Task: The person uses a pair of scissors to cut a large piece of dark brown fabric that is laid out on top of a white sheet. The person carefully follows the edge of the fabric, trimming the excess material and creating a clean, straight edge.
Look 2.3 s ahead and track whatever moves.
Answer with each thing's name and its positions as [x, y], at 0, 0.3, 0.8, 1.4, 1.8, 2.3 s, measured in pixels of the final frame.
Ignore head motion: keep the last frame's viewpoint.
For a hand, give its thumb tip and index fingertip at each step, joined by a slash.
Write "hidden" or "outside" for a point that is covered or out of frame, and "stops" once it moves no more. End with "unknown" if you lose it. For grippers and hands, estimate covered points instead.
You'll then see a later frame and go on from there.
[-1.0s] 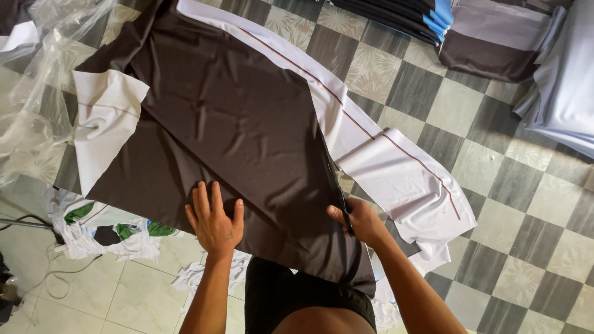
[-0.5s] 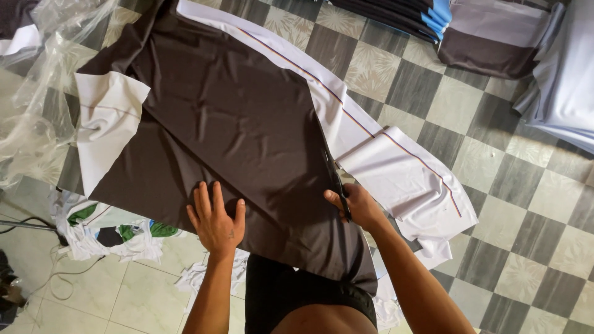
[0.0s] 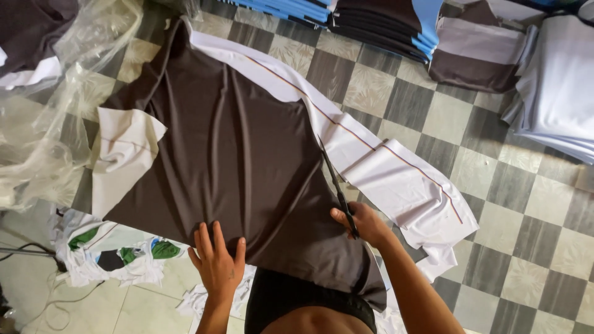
black scissors: [341, 197] [337, 204] [347, 209] [337, 205] [334, 191] [335, 191]
dark brown fabric with white border: [241, 167] [236, 166] [228, 167] [226, 157] [229, 151] [233, 158]
left hand: [242, 240]/[216, 224] [240, 225]/[218, 204] [274, 104]/[267, 94] [289, 92]/[275, 67] [227, 160]/[206, 139] [189, 175]/[163, 157]
right hand: [332, 211]/[343, 221] [328, 217]/[342, 229] [338, 228]/[359, 240] [329, 218]/[340, 229] [323, 206]/[336, 216] [324, 205]/[337, 214]

